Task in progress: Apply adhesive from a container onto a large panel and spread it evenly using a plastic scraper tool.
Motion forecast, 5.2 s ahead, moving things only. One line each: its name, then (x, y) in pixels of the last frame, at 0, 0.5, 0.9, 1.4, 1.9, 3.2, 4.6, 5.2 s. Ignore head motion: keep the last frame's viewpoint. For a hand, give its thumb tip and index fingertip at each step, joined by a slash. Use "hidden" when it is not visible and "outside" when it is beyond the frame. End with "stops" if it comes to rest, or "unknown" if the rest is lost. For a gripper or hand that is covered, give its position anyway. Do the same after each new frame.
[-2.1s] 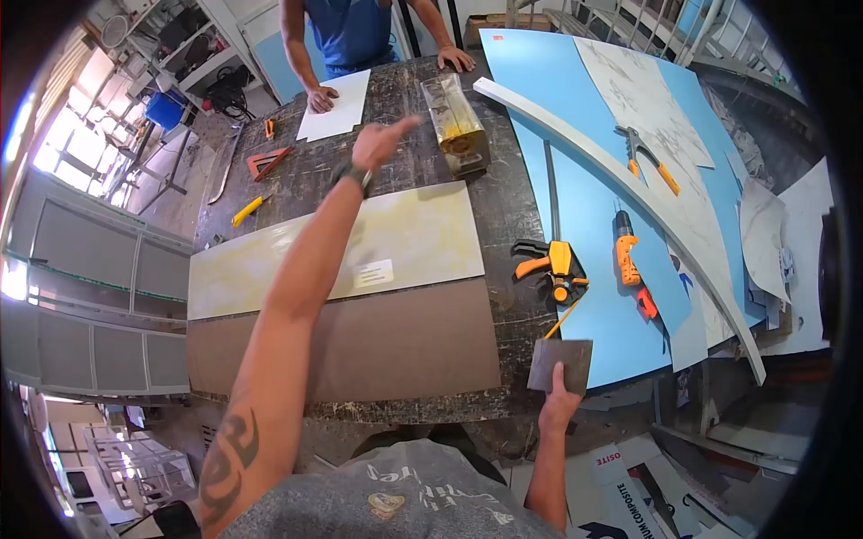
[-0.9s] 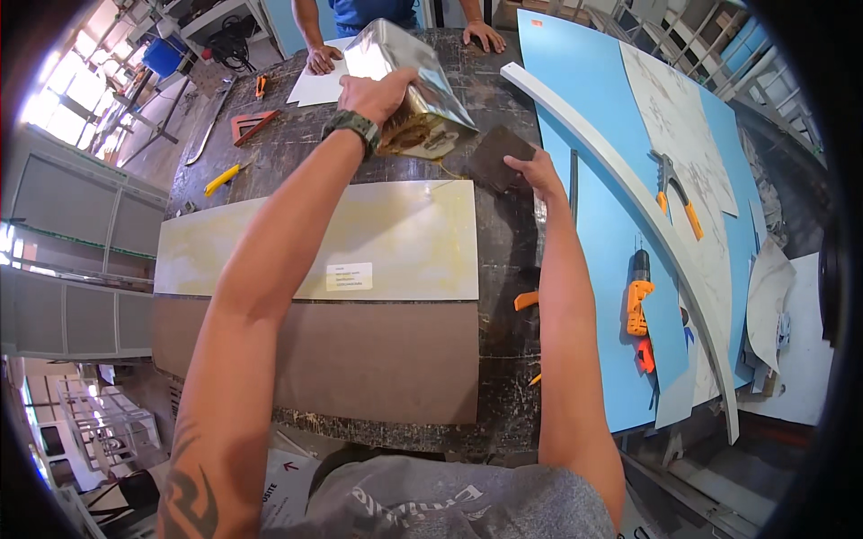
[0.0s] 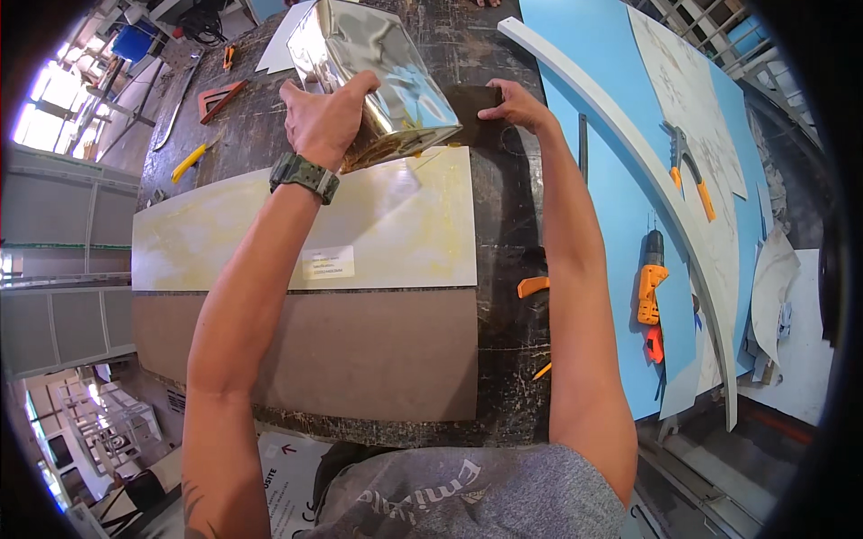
shiny metal adhesive can: (374, 84) (321, 109) (261, 114) (163, 153) (134, 196) (121, 220) (120, 225) (115, 244)
square brown and blue scraper: (471, 110) (457, 151) (419, 144) (277, 171) (486, 140) (229, 213) (215, 230) (217, 248)
left hand: (370, 81)/(302, 94) (319, 104)/(265, 130) (254, 113)/(216, 142) (164, 147)/(155, 170) (127, 206)/(131, 213) (115, 223)/(121, 235) (119, 232)/(124, 240) (124, 260)/(121, 264)
right hand: (483, 114)/(481, 101) (468, 165)/(463, 154) (425, 171)/(429, 170) (282, 187)/(289, 187) (486, 154)/(497, 162) (222, 221)/(234, 225) (217, 234)/(217, 236) (213, 250)/(216, 252)

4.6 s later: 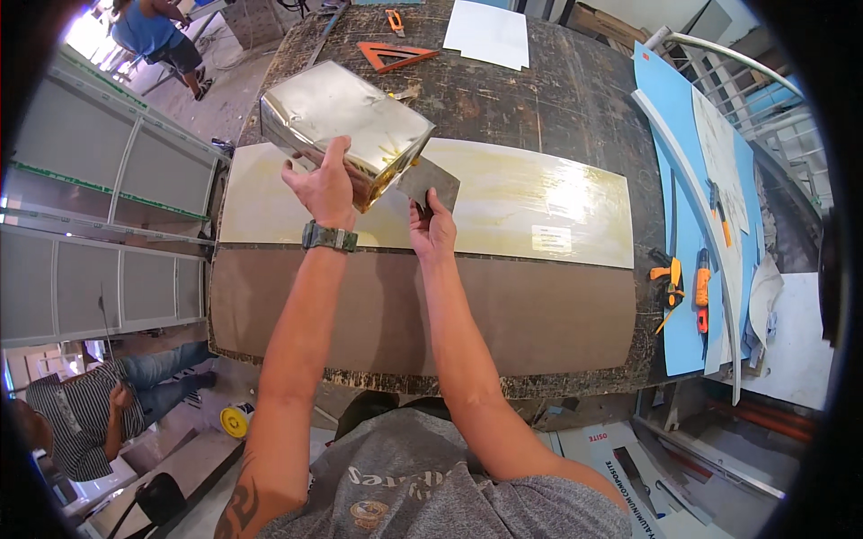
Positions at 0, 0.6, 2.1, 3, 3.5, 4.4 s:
shiny metal adhesive can: (348, 131) (355, 148) (346, 194) (368, 208) (350, 204) (612, 118)
square brown and blue scraper: (429, 186) (446, 204) (462, 228) (484, 226) (537, 198) (673, 270)
left hand: (339, 139)/(297, 159) (361, 175)/(301, 186) (322, 216)/(319, 217) (318, 222)/(337, 218) (311, 214)/(330, 215) (595, 98)/(612, 106)
right hand: (433, 190)/(428, 192) (443, 205)/(439, 208) (470, 235)/(459, 234) (498, 234)/(491, 229) (559, 212)/(548, 207) (678, 288)/(672, 278)

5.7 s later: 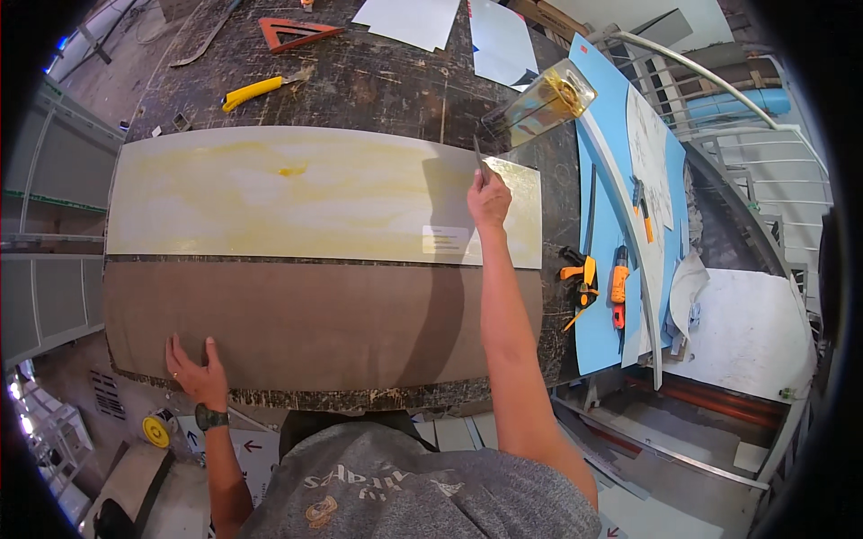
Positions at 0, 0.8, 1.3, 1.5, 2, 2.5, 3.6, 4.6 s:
square brown and blue scraper: (480, 159) (489, 153) (310, 128) (427, 130) (360, 119) (381, 146) (304, 159) (396, 222)
right hand: (478, 179)/(484, 169) (484, 167)/(481, 171) (324, 146)/(324, 129) (407, 155)/(412, 145) (356, 142)/(359, 141) (377, 153)/(378, 150) (302, 171)/(304, 172) (399, 258)/(396, 228)

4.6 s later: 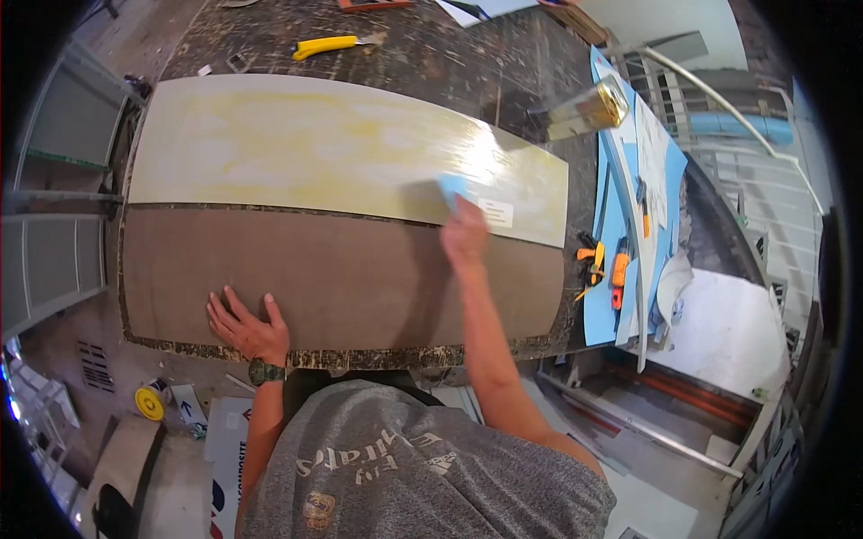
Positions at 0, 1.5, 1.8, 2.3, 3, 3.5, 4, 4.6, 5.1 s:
square brown and blue scraper: (453, 191) (188, 209) (186, 154) (406, 133) (545, 197) (348, 99) (303, 92) (208, 88) (216, 99)
right hand: (452, 224)/(453, 197) (207, 203)/(193, 203) (208, 149)/(200, 148) (411, 142)/(405, 136) (549, 205)/(545, 195) (351, 121)/(354, 94) (297, 112)/(301, 99) (216, 112)/(213, 90) (218, 115)/(212, 94)

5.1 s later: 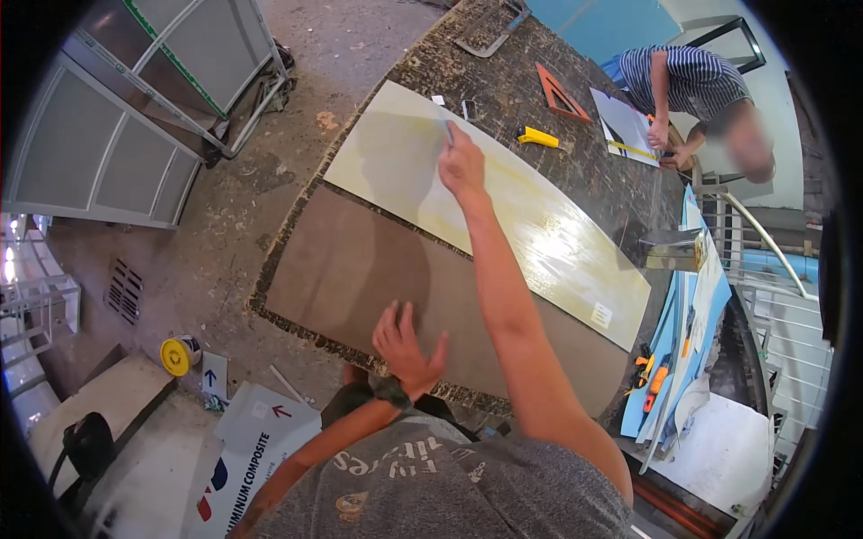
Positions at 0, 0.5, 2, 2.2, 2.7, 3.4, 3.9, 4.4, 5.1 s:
square brown and blue scraper: (449, 136) (544, 244) (437, 146) (422, 137) (610, 265) (582, 329) (572, 375) (636, 315) (581, 306)
left hand: (443, 334)/(410, 305) (350, 163)/(330, 159) (346, 171)/(326, 186) (353, 172)/(331, 184) (347, 167)/(324, 184) (555, 352)/(553, 338) (543, 373)/(544, 367) (470, 362)/(463, 343) (460, 390)/(446, 377)
right hand: (445, 151)/(446, 128) (537, 251)/(545, 231) (459, 167)/(439, 142) (439, 156)/(424, 133) (612, 279)/(609, 266) (587, 347)/(587, 329) (591, 387)/(591, 366) (633, 327)/(637, 309) (584, 322)/(581, 313)

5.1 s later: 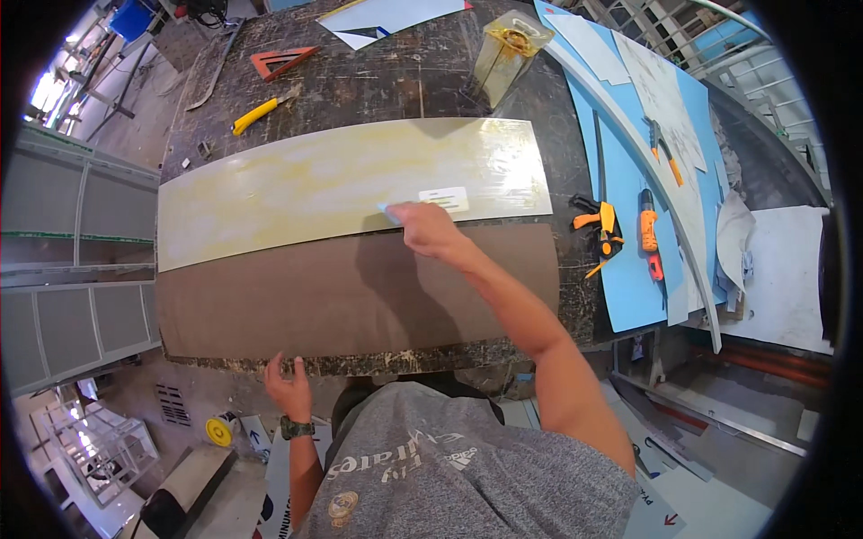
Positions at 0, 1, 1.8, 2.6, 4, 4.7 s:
square brown and blue scraper: (391, 213) (528, 250) (474, 282) (452, 296) (461, 311) (443, 328)
left hand: (299, 360)/(282, 353) (511, 271)/(509, 261) (450, 300)/(447, 286) (421, 313)/(416, 307) (431, 344)/(430, 321) (375, 333)/(402, 287)
right hand: (410, 226)/(401, 219) (541, 257)/(537, 243) (478, 293)/(473, 277) (456, 314)/(455, 302) (455, 330)/(454, 315) (446, 336)/(437, 326)

